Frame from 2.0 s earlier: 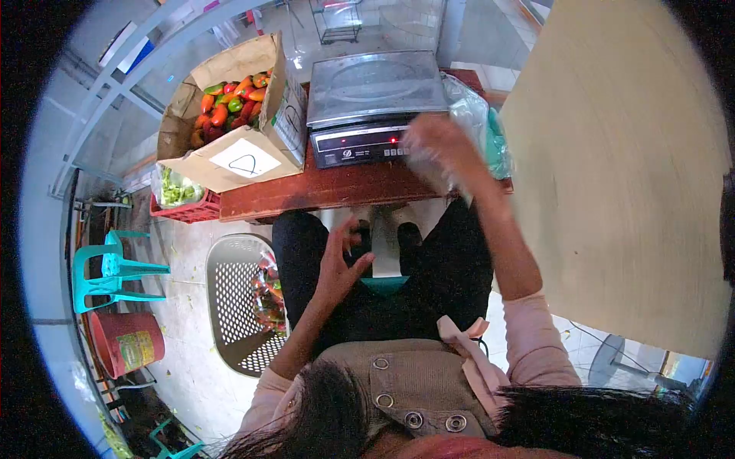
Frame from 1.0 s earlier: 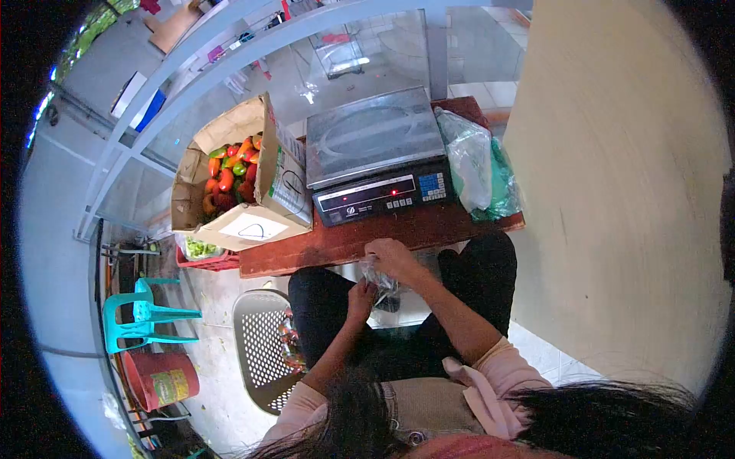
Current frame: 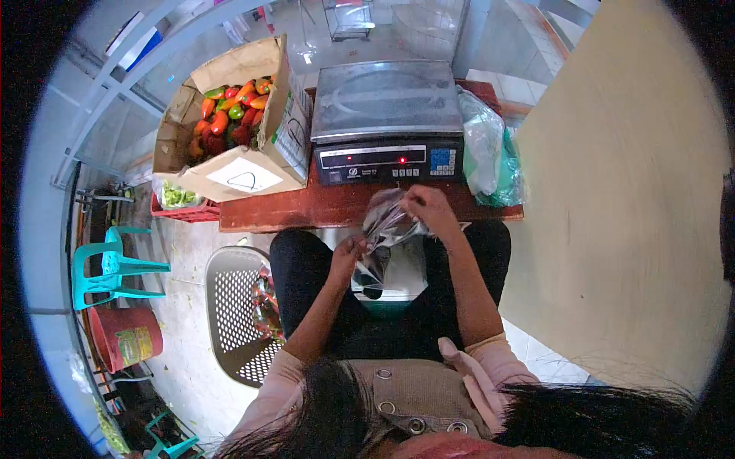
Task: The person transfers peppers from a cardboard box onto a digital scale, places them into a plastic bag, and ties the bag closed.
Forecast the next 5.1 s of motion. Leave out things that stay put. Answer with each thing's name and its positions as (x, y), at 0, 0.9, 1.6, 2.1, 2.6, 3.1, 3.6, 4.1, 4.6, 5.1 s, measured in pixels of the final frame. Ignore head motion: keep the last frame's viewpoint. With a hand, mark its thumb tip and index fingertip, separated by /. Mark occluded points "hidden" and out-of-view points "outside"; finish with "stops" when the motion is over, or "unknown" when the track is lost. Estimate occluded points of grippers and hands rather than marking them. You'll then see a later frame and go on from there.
clear plastic bag: (386, 227) (400, 227) (367, 272) (366, 273) (384, 262) (384, 273) (394, 253) (375, 250) (375, 248) (396, 256)
left hand: (364, 240)/(366, 242) (324, 230)/(332, 236) (339, 247)/(337, 244) (356, 254)/(358, 257) (362, 256)/(358, 257) (366, 250)/(370, 254) (382, 269)/(382, 266) (353, 247)/(360, 248) (352, 232)/(355, 226) (401, 271)/(400, 257)
right hand: (402, 202)/(407, 203) (489, 189)/(484, 193) (390, 234)/(398, 240) (367, 259)/(372, 260) (401, 229)/(397, 233) (381, 257)/(387, 245) (410, 230)/(411, 224) (396, 237)/(401, 232) (395, 256)/(399, 251) (413, 236)/(409, 228)

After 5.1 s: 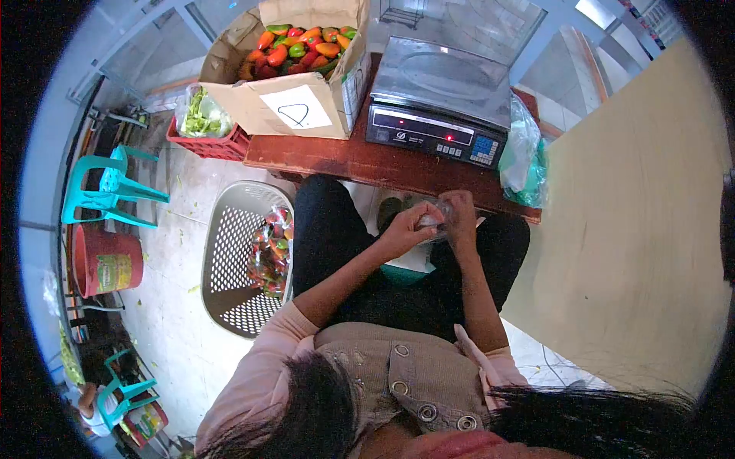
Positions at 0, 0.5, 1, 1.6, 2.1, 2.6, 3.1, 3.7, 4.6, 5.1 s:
clear plastic bag: (432, 220) (428, 207) (375, 221) (414, 226) stops
left hand: (437, 233)/(438, 221) (397, 200)/(401, 193) (346, 198)/(356, 190) (386, 225)/(391, 223) (389, 224)/(394, 216) stops
right hand: (449, 206)/(449, 198) (462, 200)/(464, 191) (404, 233)/(398, 230) (446, 226)/(439, 221) stops

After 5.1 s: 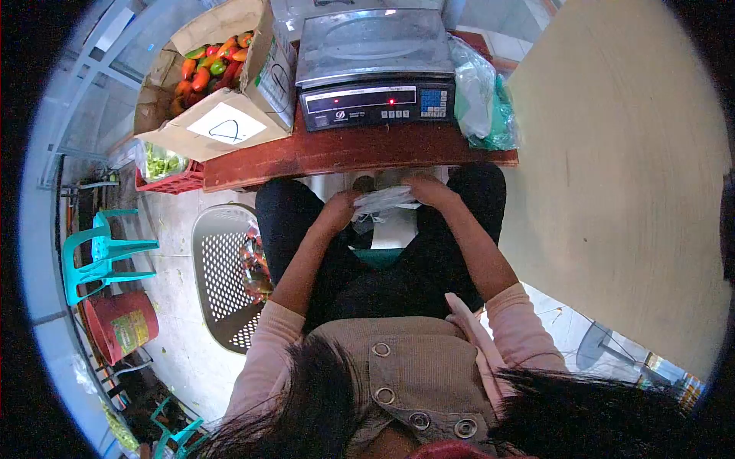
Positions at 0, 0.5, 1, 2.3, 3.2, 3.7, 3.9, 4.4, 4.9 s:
clear plastic bag: (382, 203) (387, 208) (380, 199) (381, 202) (382, 204) (385, 203) (386, 201) (412, 188) (426, 182)
left hand: (357, 208)/(361, 199) (361, 214)/(363, 203) (347, 198)/(351, 191) (351, 205)/(355, 201) (357, 209)/(358, 203) (355, 210)/(355, 206) (362, 208)/(361, 205) (388, 194)/(389, 182) (399, 188)/(400, 180)
right hand: (411, 190)/(404, 185) (408, 191)/(405, 186) (406, 189)/(397, 181) (407, 189)/(402, 188) (411, 189)/(402, 183) (410, 192)/(401, 182) (405, 195)/(401, 183) (330, 91)/(330, 87) (229, 39)/(228, 34)

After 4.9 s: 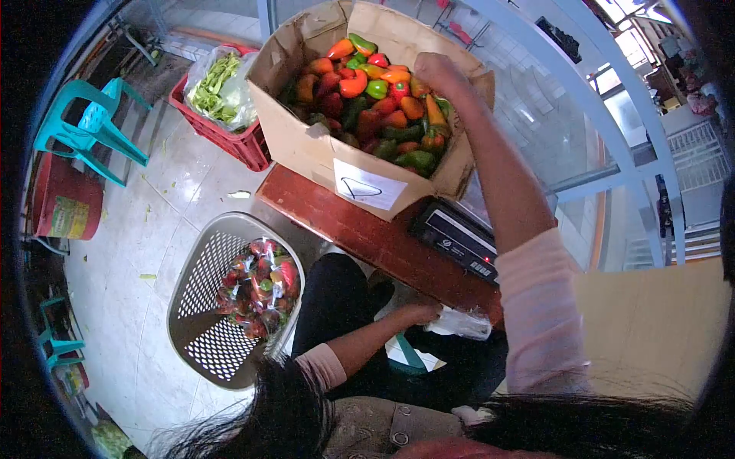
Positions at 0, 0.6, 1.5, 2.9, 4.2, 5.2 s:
long yellow-orange pepper: (435, 114) (444, 93) (461, 55) (512, 189) (507, 185) (510, 180)
small green pepper: hidden hidden (485, 88) (515, 218) (518, 228) (518, 228)
orange-green mottled pepper: (434, 140) (434, 138) hidden hidden hidden (533, 208)
left hand: (436, 316)/(439, 309) (438, 318)/(439, 313) (445, 319)/(452, 308) (445, 318)/(451, 302) (449, 320)/(457, 306) (447, 319)/(455, 310)
right hand: (416, 77)/(418, 69) (422, 124)/(417, 84) (476, 46)/(468, 43) (525, 190)/(531, 187) (506, 190)/(510, 172) (359, 103)/(365, 85)

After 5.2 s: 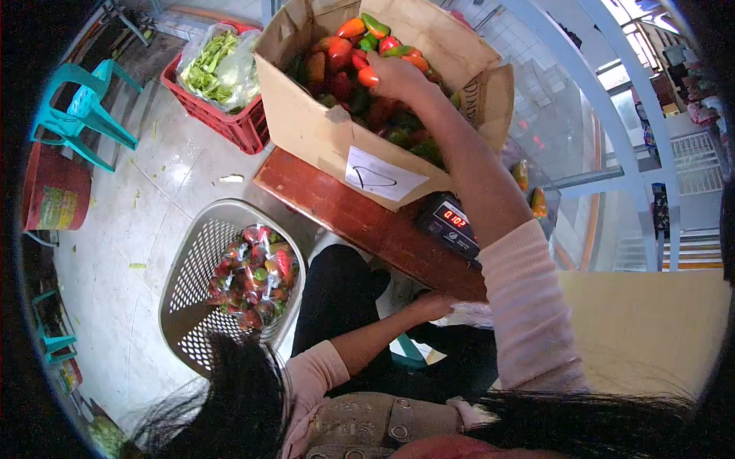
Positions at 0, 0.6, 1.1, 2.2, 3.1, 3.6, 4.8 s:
clear plastic bag: (471, 314) (475, 316) (470, 315) (474, 315) (474, 319) (476, 317) (482, 305)
bright orange pepper: (369, 76) (354, 72) hidden (539, 203) (550, 191) (532, 186) (529, 199)
left hand: (448, 312)/(456, 303) (452, 313)/(463, 302) (452, 314)/(460, 303) (454, 314)/(457, 301) (452, 314)/(459, 302) (454, 314)/(460, 301) (464, 303)/(472, 294)
right hand: (371, 86)/(378, 68) (350, 79)/(340, 59) (368, 87)/(363, 84) (518, 189)/(529, 189) (546, 176)/(550, 171) (529, 192)/(535, 171) (500, 298)/(502, 291)

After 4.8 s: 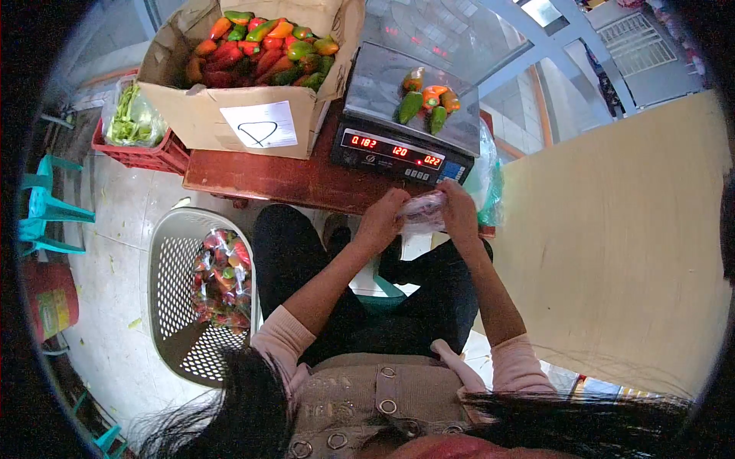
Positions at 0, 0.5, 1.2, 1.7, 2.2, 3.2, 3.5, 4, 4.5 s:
clear plastic bag: (423, 211) (407, 197) (410, 204) (407, 198) (401, 214) (413, 237) (400, 253) (390, 248) (386, 249)
long yellow-orange pepper: (412, 81) (412, 81) (412, 81) (401, 73) (405, 184) hidden hidden hidden hidden
small green pepper: (438, 119) (436, 119) (460, 91) (441, 125) (416, 168) hidden hidden hidden hidden
left hand: (402, 216)/(405, 203) (392, 205)/(387, 193) (394, 208)/(389, 198) (392, 202)/(387, 192) (388, 205)/(384, 196) (408, 262)/(412, 252) (411, 268)/(415, 255) (383, 250)/(384, 244) (372, 238)/(377, 243)
right hand: (440, 199)/(439, 191) (447, 114)/(435, 95) (454, 91)/(458, 91) (401, 68)/(410, 58) (413, 185)/(408, 164) (421, 223)/(406, 218) (360, 239)/(357, 226) (373, 255)/(371, 242) (434, 161)/(438, 151)

